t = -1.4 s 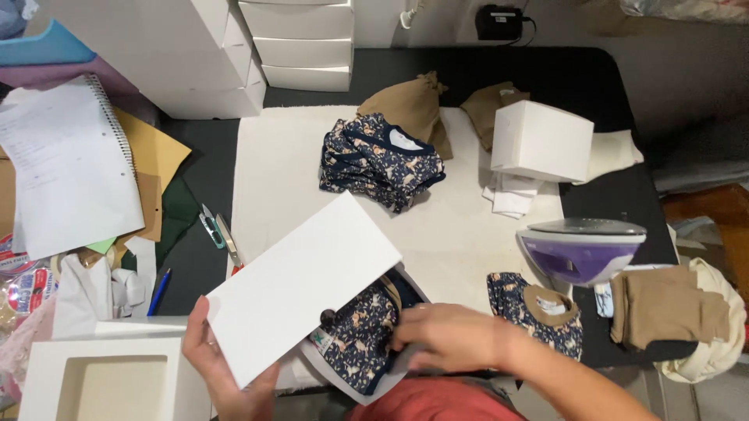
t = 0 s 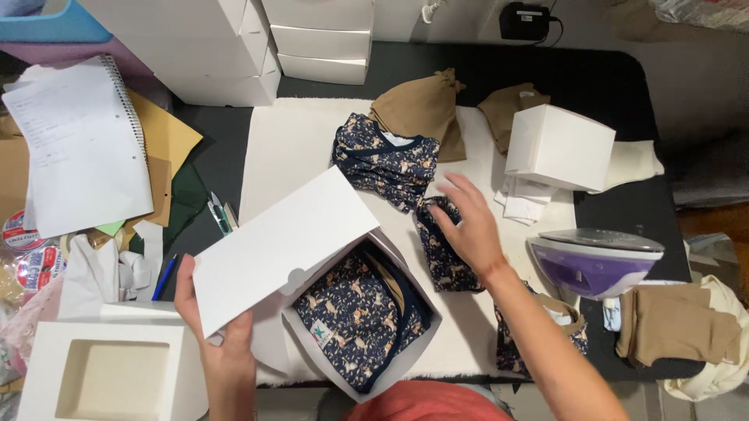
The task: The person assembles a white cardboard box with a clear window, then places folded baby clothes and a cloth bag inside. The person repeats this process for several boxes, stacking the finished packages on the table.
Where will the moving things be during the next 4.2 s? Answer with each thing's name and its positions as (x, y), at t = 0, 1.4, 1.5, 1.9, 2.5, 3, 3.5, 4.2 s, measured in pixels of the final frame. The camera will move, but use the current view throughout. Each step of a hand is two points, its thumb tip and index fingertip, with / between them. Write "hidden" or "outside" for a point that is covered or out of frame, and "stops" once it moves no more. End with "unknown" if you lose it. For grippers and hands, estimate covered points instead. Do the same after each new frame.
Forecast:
large white box with scalloped window: (316, 287) (319, 270) (320, 271) (319, 270) (311, 274) (327, 253) (346, 304) (346, 304)
navy floral garment with navy trim: (386, 158) (347, 301) (353, 304) (359, 328) stops
tan bandana bib: (506, 111) (506, 111) (506, 111) (506, 111) (506, 111) (526, 98) (514, 129) (476, 232)
tan bandana bib with white tag: hidden hidden hidden hidden hidden hidden (511, 156) (477, 225)
left hand: (253, 317)/(186, 264) (233, 309)/(179, 262) (236, 311)/(180, 263) (247, 314)/(181, 267) (279, 194)/(245, 174) (357, 229)/(324, 195) unknown
right hand: (433, 207)/(436, 187) (383, 370)/(348, 329) (377, 384)/(347, 355) (426, 328)/(419, 323) (472, 124)/(481, 89) (496, 92)/(505, 68) (547, 149)/(559, 113) (480, 272)/(477, 255)

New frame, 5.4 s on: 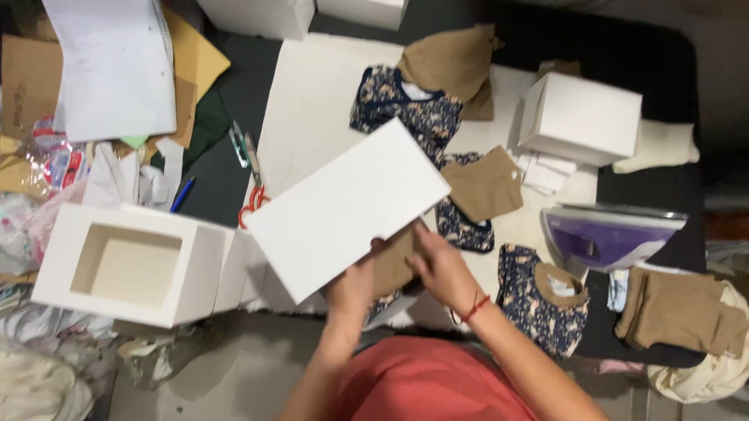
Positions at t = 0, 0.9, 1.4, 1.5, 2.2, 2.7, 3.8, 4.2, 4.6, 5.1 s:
tan knotted baby hat: (448, 61) (452, 57) (484, 321) (462, 320) (388, 282) (397, 277) (392, 253) (385, 264) stops
navy floral shirt with tan collar: (544, 298) (544, 298) (544, 298) (544, 298) (544, 298) (544, 298) (544, 298) (544, 298) (543, 301) (560, 341)
left hand: (376, 246)/(371, 242) (409, 285)/(396, 273) (451, 313)/(438, 257) (417, 311)/(412, 278) (354, 291)/(340, 280) (344, 296)/(345, 282) (416, 269)/(390, 231) (479, 262)/(478, 242) (540, 290)/(513, 275) (538, 351)/(538, 337)
right hand: (408, 258)/(410, 226) (496, 71)/(498, 73) (544, 316)/(529, 276) (510, 327)/(493, 294) (415, 253)/(403, 240) (429, 255)/(406, 241) (604, 304)/(592, 299) (651, 317)/(649, 313) (569, 308)/(584, 306) (565, 353)/(574, 330)

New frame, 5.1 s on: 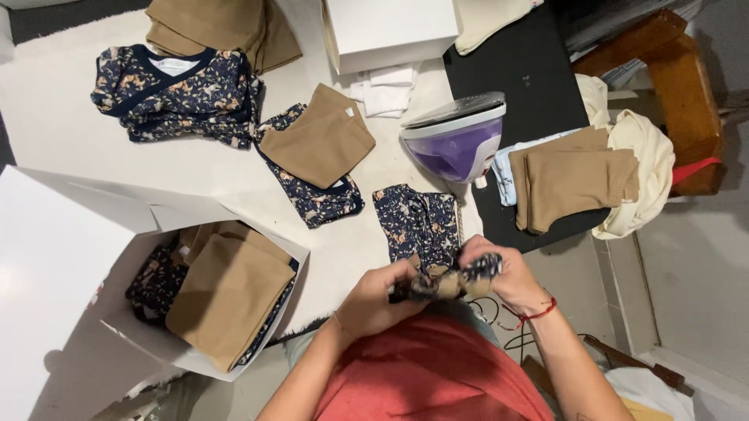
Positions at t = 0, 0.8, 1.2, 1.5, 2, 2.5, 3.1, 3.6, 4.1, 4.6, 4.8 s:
large white box with scalloped window: (146, 287) (146, 287) (146, 287) (146, 287) (146, 287) (146, 287) (146, 287) (71, 321) (187, 305) (214, 295) (227, 282)
navy floral shirt with tan collar: (447, 281) (448, 284) (423, 237) (417, 236) (409, 252) (174, 318) (138, 354) (96, 396) (179, 306) (210, 296) (222, 285)
left hand: (423, 306)/(419, 291) (421, 266)/(419, 251) (398, 235)/(393, 238) (390, 227)/(365, 203) (408, 259)/(392, 239) (176, 357)/(147, 357) (229, 297)/(219, 292) (77, 411)/outside (210, 388)/(186, 408) (220, 392)/(178, 365) (218, 352)/(226, 342)
right hand: (461, 286)/(464, 257) (454, 273)/(451, 258) (456, 208)/(449, 205) (448, 203)/(461, 200) (428, 228)/(425, 226) (213, 265)/(218, 233) (199, 300)/(230, 292) (144, 250)/(18, 165) (294, 260)/(257, 259) (311, 273)/(297, 228) (296, 258)/(299, 265)

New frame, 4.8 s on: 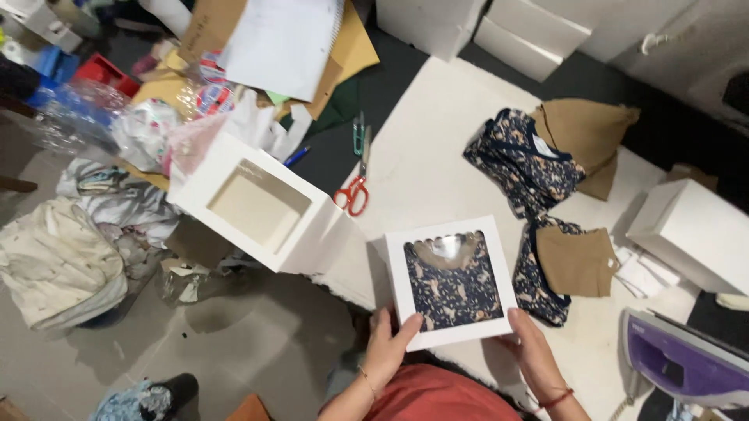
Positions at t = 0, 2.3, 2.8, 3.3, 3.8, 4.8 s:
small white window box: (252, 201) (252, 201) (352, 235) (458, 300) (485, 294) (488, 301)
left hand: (415, 317)/(395, 310) (184, 208)/(161, 175) (281, 269)/(274, 222) (434, 340)/(473, 257) (500, 303)/(481, 232) (495, 317)/(475, 249)
right hand: (512, 313)/(499, 317) outside (397, 218)/(414, 186) (492, 283)/(492, 263) (495, 308)/(503, 275) (504, 298)/(506, 277)

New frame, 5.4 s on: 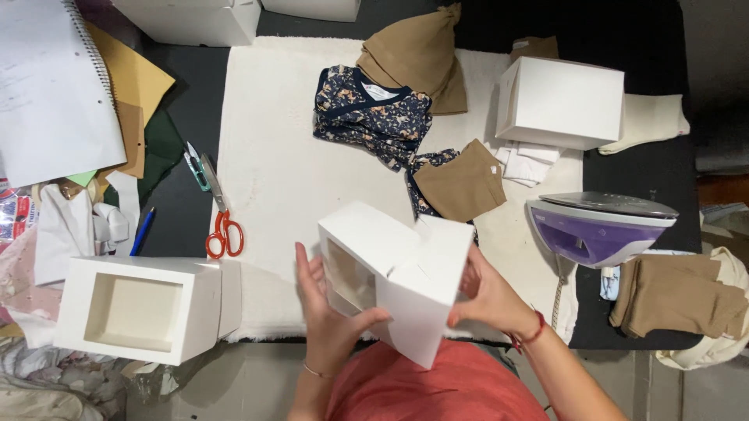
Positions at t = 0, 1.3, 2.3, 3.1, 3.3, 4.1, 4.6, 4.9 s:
small white window box: (396, 278) (362, 231) (343, 226) (323, 216) (319, 215) (322, 208) stops
tan bandana bib with white tag: (461, 182) (461, 182) (452, 168) (403, 241) (396, 231) (333, 240) stops
tan knotted baby hat: (410, 49) (410, 49) (410, 49) (410, 49) (410, 49) (410, 49) (411, 44) (440, 137)
left hand: (387, 312)/(296, 248) (275, 273)/(300, 240) (316, 268)/(318, 269) (312, 271)/(289, 234) (310, 274)/(289, 236) (305, 291)/(304, 282) (313, 264)/(315, 261) (373, 258)/(364, 212)
right hand: (442, 318)/(445, 239) (369, 308)/(378, 297) (480, 150)/(490, 134) (443, 219)/(434, 206) (402, 226)/(397, 215) (449, 82)/(455, 98) (455, 33)/(460, 33) (486, 148)/(497, 107)

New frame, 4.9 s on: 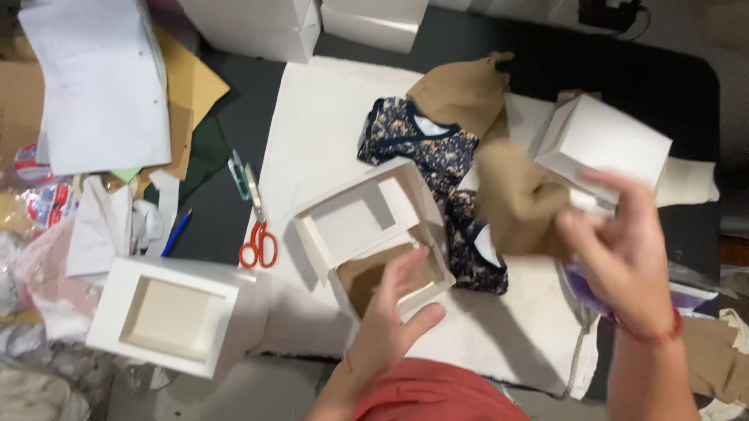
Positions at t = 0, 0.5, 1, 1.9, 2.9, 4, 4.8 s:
navy floral wrap top: (418, 140) (418, 140) (418, 140) (418, 140) (418, 141) (424, 294) (390, 270)
tan knotted baby hat: (521, 205) (412, 309) (389, 278) (385, 279) (390, 267) (390, 267) hidden
left hand: (434, 308)/(421, 257) (392, 340)/(383, 304) (355, 296)/(356, 270) (359, 311)/(362, 318) (383, 324)/(393, 313) (378, 307)/(364, 276) (364, 304)/(355, 281)
right hand: (560, 218)/(575, 181) (459, 318)/(456, 302) (407, 252)/(403, 243) (422, 251)/(407, 244) (445, 146)/(462, 142) (461, 285)/(448, 259) (420, 274)/(414, 253)

